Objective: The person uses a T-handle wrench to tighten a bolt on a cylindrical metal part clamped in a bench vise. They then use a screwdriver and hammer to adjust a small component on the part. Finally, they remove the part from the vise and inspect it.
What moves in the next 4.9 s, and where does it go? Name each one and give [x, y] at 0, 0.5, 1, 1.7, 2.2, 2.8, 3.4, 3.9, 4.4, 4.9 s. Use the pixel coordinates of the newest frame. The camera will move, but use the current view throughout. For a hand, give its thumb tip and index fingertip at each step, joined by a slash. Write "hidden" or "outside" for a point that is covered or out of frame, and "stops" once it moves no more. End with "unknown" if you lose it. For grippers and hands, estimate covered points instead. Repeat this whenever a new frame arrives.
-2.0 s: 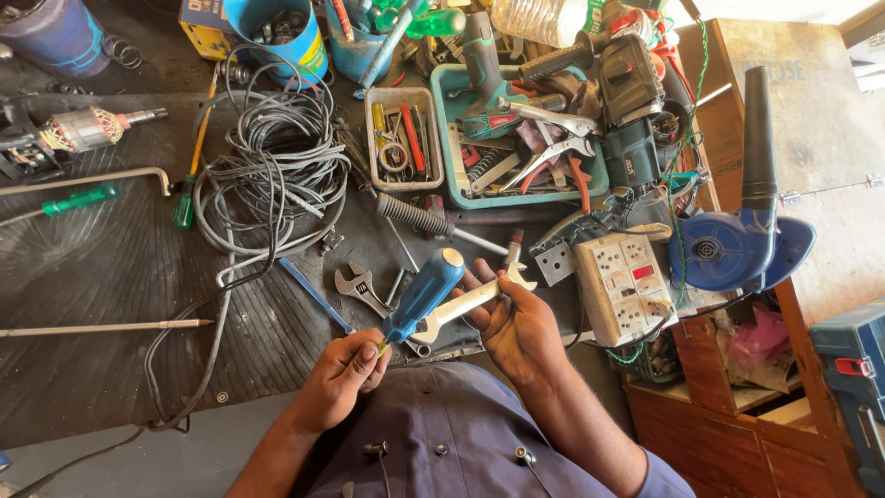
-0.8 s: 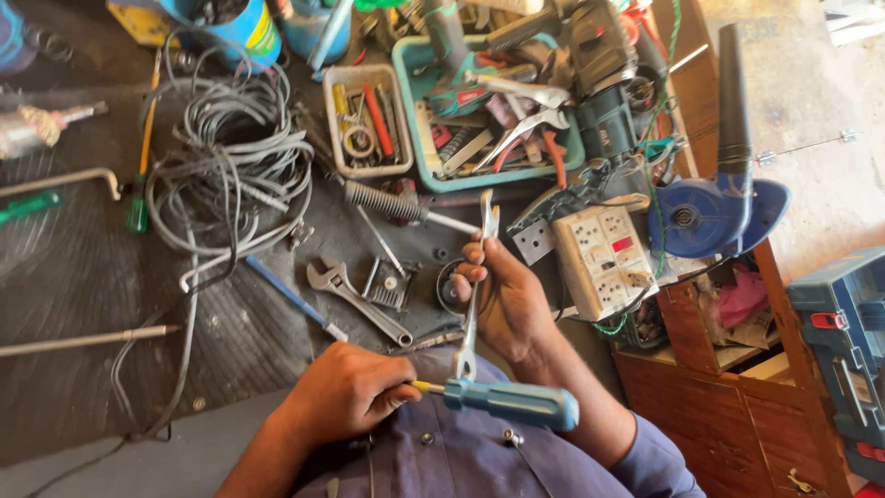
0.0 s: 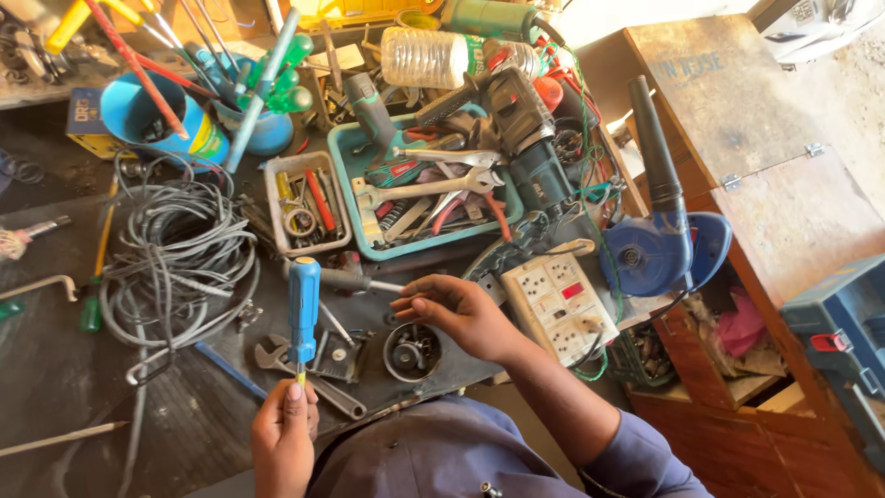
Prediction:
blue-handled screwdriver: [303, 332] [359, 321] [375, 320] [366, 307] [367, 314] [340, 355] [354, 369] [377, 342] [351, 378] outside
large dark rotary hammer drill: [526, 136] [528, 118] [537, 126] [531, 106] [547, 105] [561, 124] [574, 158] stops
long offset ring spanner: hidden hidden hidden hidden hidden hidden hidden [612, 218] [482, 372] outside
left hand: [296, 386]/[313, 401] [357, 371]/[372, 386] [378, 362]/[387, 376] [365, 347]/[379, 364] [368, 355]/[385, 372] [354, 401]/[374, 411] [359, 420]/[383, 431] [378, 396]/[400, 408] [372, 443]/[376, 419] outside
right hand: [419, 300]/[403, 293] [519, 172]/[569, 114] [531, 182]/[594, 112] [510, 127]/[569, 72] [503, 139]/[505, 136] [502, 137]/[508, 138] [504, 142]/[512, 131] [652, 308]/[604, 290] [512, 383]/[492, 385] outside

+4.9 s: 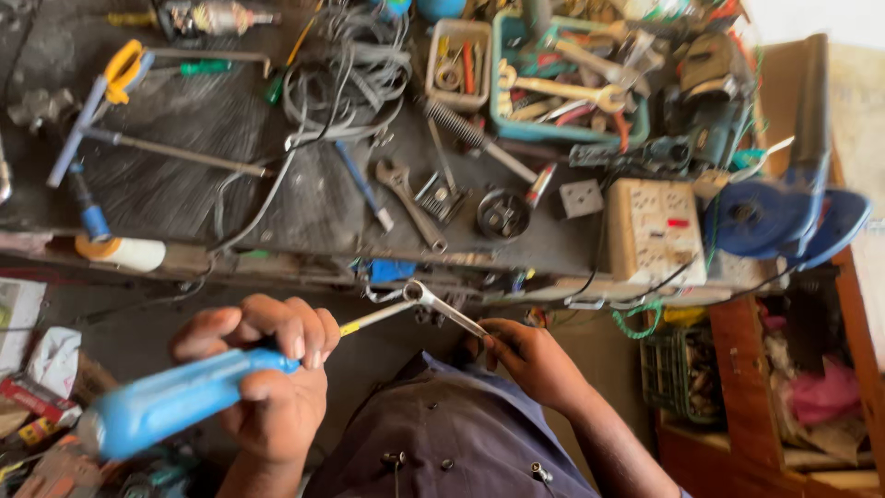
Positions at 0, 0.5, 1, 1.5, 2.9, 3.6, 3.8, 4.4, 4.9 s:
blue-handled screwdriver: [242, 376] [337, 368] [350, 388] [357, 396] [369, 400] [368, 400] [366, 382] [281, 353] [312, 211]
long offset ring spanner: [463, 321] [423, 386] [423, 404] [481, 353] [464, 447] [466, 449] [452, 454] [541, 365] [627, 222]
left hand: [256, 393]/[234, 318] [322, 409]/[283, 344] [357, 410]/[345, 382] [355, 424]/[359, 400] [377, 418]/[376, 407] [376, 414]/[372, 398] [369, 407]/[364, 392] [272, 379]/[259, 348] [312, 219]/[293, 199]
right hand: [489, 341]/[477, 332] [444, 418]/[433, 388] [440, 433]/[435, 401] [483, 389]/[481, 375] [480, 438]/[466, 443] [463, 447]/[455, 440] [439, 449]/[427, 437] [539, 386]/[555, 385] [623, 235]/[628, 207]

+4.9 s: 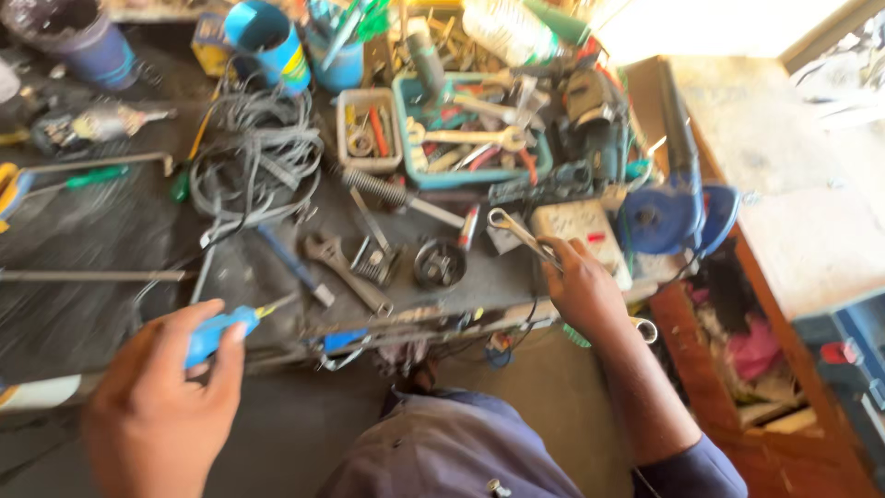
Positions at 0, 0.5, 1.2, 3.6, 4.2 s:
blue-handled screwdriver: [232, 324] [280, 262] [252, 268] [261, 244] [283, 224]
long offset ring spanner: [546, 253] [511, 71] [467, 56] stops
teal cordless drill: [431, 80] [431, 80] [423, 69] [449, 95] [449, 95]
silver locking pliers: [495, 111] [495, 111] [495, 111] [509, 170] [508, 113]
left hand: [234, 332]/[209, 318] [259, 250]/[249, 243] [240, 259]/[223, 250] [271, 255]/[245, 249] [277, 238]/[246, 227]
right hand: [545, 266]/[544, 239] [543, 75]/[526, 61] [416, 99]/[435, 42] [505, 167]/[490, 130] [451, 159]/[452, 137]

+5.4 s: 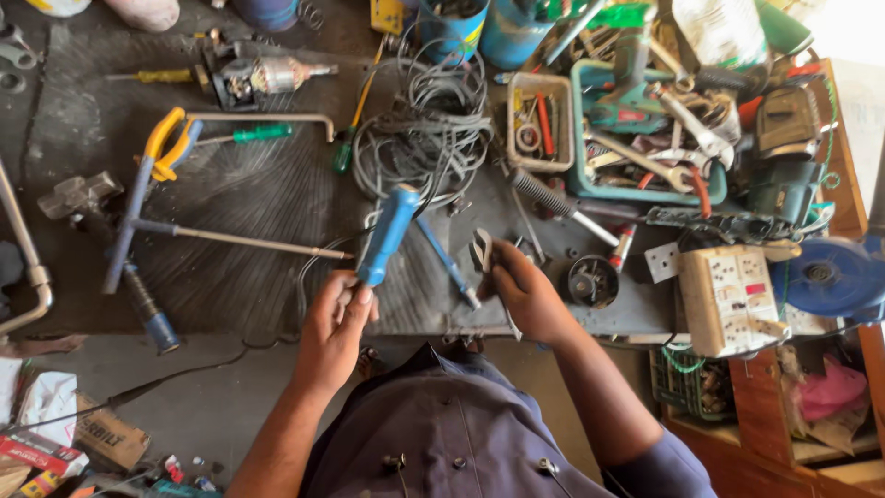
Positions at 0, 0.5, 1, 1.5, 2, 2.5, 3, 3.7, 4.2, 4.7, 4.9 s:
blue-handled screwdriver: [378, 260] [413, 303] [435, 311] [454, 304] [493, 305] [528, 330] [522, 330] [571, 398] [570, 378] [660, 436] [649, 452]
adjustable wrench: [489, 271] [447, 368] [480, 369] [517, 350] [563, 352] [554, 358] [555, 363] [594, 417] [588, 399] [635, 386] [638, 397]
left hand: [368, 291]/[371, 289] [385, 326]/[407, 307] [413, 327]/[431, 310] [434, 315]/[457, 302] [473, 318]/[489, 292] [511, 340]/[515, 306] [510, 346]/[509, 310] [549, 415]/[570, 369] [554, 407]/[575, 355] [638, 451]/[600, 406] [634, 467]/[572, 435]
right hand: [488, 273]/[480, 248] [434, 339]/[435, 348] [456, 343]/[439, 354] [501, 325]/[483, 347] [540, 329]/[525, 344] [540, 336]/[538, 356] [543, 340]/[532, 360] [606, 439]/[562, 395] [599, 426]/[547, 383] [642, 442]/[614, 383] [629, 443]/[621, 394]

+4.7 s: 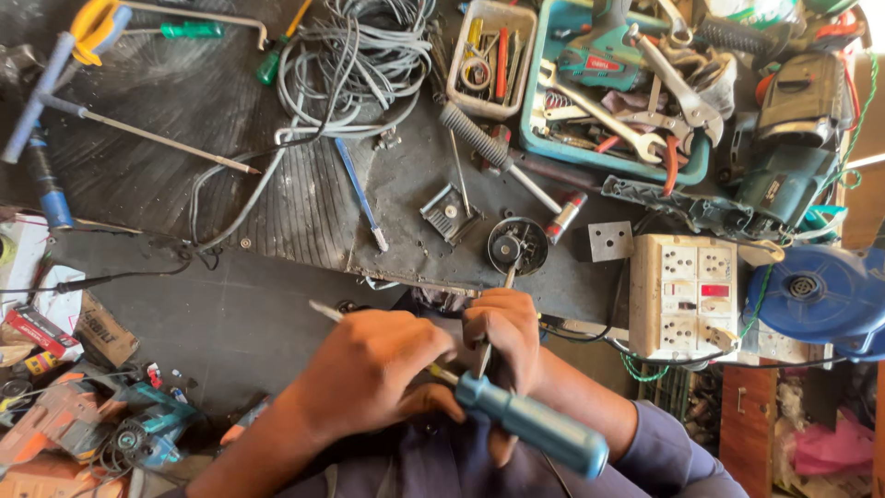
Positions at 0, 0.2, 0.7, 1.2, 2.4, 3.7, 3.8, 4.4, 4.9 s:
blue-handled screwdriver: [491, 403] [486, 422] [479, 398] [461, 321] [377, 230] [390, 263] [388, 258] [379, 258] [392, 264]
adjustable wrench: [488, 346] [486, 358] [467, 358] [445, 297] [365, 234] [377, 247] [359, 277] [374, 245] [377, 245]
red-headed mallet with black grip: [512, 167] [512, 167] [512, 167] [512, 167] [512, 167] [674, 367] [547, 351] [485, 340] [635, 354]
left hand: [461, 413]/[434, 356] [460, 433]/[409, 386] [455, 418]/[405, 387] [431, 341]/[409, 324] [334, 248]/[307, 250] [346, 273]/[320, 263] [346, 268]/[321, 259] stops
right hand: [474, 407]/[477, 342] [458, 404]/[478, 354] [457, 418]/[462, 349] [432, 359]/[439, 307] [422, 260]/[409, 209] [591, 364]/[590, 357] [503, 398]/[529, 373] [466, 398]/[475, 345] [591, 453]/[569, 435]

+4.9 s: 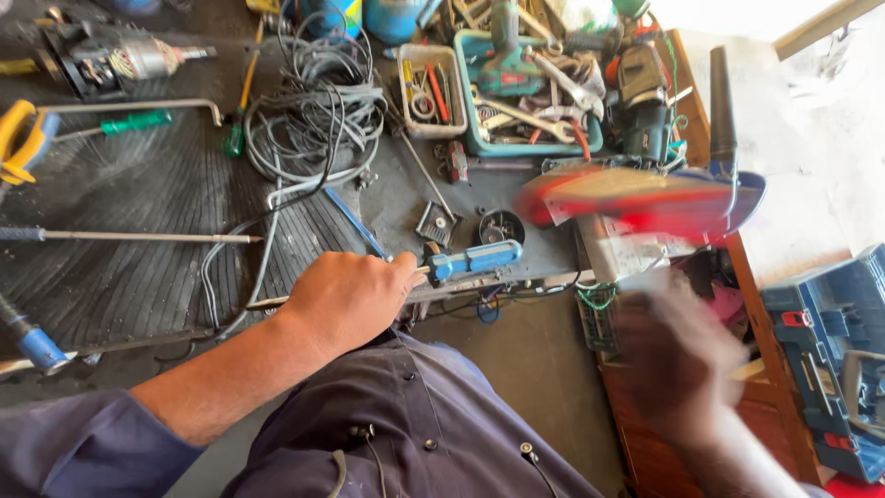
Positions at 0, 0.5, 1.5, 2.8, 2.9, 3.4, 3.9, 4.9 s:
blue-handled screwdriver: [449, 264] [449, 258] [436, 244] [435, 269] [436, 266] [359, 307] [117, 470] hidden
adjustable wrench: [431, 255] [433, 250] [422, 263] [509, 317] [515, 306] [398, 325] [191, 431] hidden
red-headed mallet with black grip: [622, 270] [793, 327] [537, 283] [543, 161] [544, 169] [544, 169] [544, 169] hidden
left hand: [418, 283]/[389, 279] [417, 281]/[388, 277] [414, 263]/[387, 265] [403, 295]/[396, 319] [408, 292]/[402, 318] [373, 317]/[355, 310] [178, 467]/[66, 477] unknown
right hand: [641, 330]/[622, 328] [617, 324]/[632, 299] [557, 326]/[558, 308] [548, 192]/[532, 183] [533, 240]/[496, 249] [400, 344]/[401, 347] [208, 455]/[210, 442] unknown

